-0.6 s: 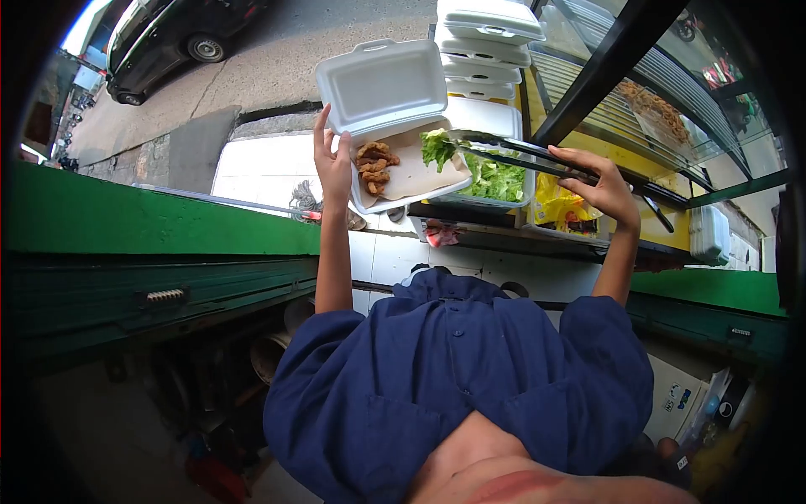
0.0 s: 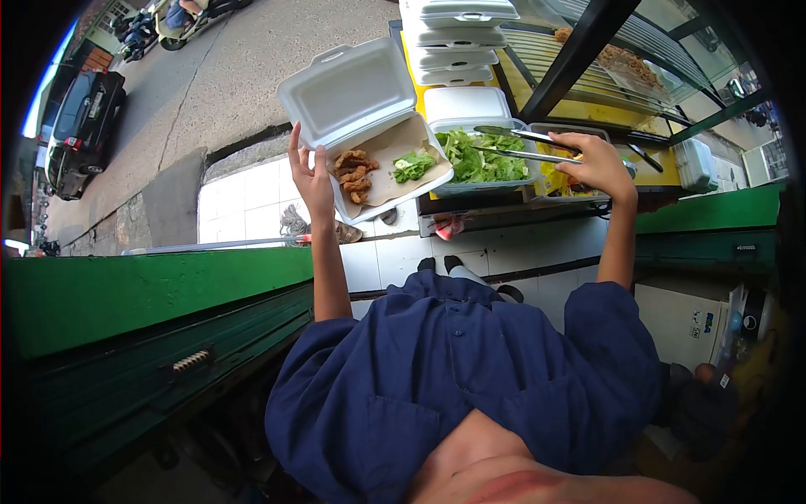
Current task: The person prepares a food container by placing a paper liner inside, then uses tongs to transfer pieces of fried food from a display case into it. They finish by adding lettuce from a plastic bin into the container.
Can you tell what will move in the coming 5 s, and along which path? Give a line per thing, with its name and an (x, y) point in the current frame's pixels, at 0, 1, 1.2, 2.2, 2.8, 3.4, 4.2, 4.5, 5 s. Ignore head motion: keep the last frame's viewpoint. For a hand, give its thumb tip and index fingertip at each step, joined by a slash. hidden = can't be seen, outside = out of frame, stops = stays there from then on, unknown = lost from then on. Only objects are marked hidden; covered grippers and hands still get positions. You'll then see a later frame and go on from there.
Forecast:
white foam clamshell container: (365, 131) (392, 131) (367, 140) (396, 141) (378, 150) (383, 147) (377, 149) (379, 151) (387, 149)
black and metal tongs: (544, 146) (528, 139) (564, 148) (528, 151) (538, 128) (531, 145) (536, 136) (553, 126) (534, 136)
green lettuce leaves: (412, 166) (433, 165) (408, 168) (430, 176) (413, 184) (417, 184) (412, 185) (415, 188) (420, 187)
left hand: (321, 147)/(300, 125) (345, 142)/(324, 118) (320, 159)/(294, 137) (349, 154)/(328, 130) (331, 169)/(309, 147) (339, 164)/(313, 141) (330, 170)/(308, 148) (333, 169)/(311, 147) (340, 166)/(317, 144)
right hand: (560, 166)/(552, 135) (564, 163)/(551, 128) (572, 166)/(560, 132) (559, 165)/(540, 135) (551, 138)/(536, 118) (563, 157)/(539, 126) (551, 144)/(534, 126) (574, 142)/(558, 117) (561, 153)/(542, 124)

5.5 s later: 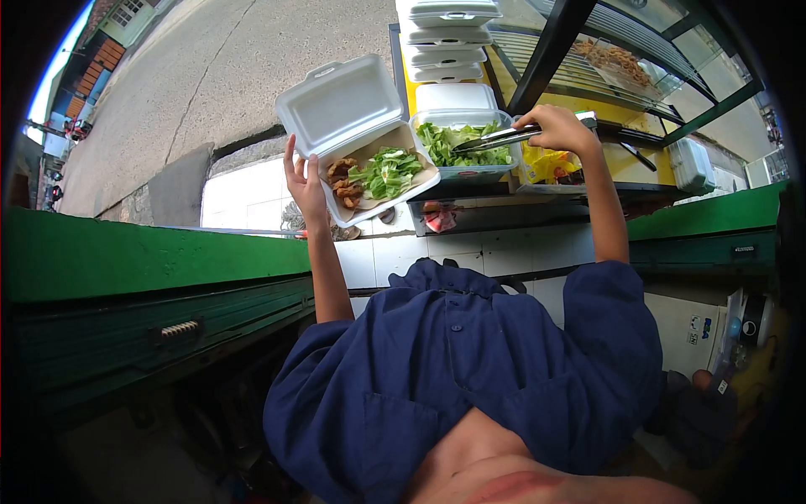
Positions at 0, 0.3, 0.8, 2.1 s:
black and metal tongs: (516, 134) (513, 116) (494, 119) (504, 123)
right hand: (534, 145)/(518, 124) (540, 127)/(523, 101) (526, 134)/(504, 106) (521, 135)/(507, 117)

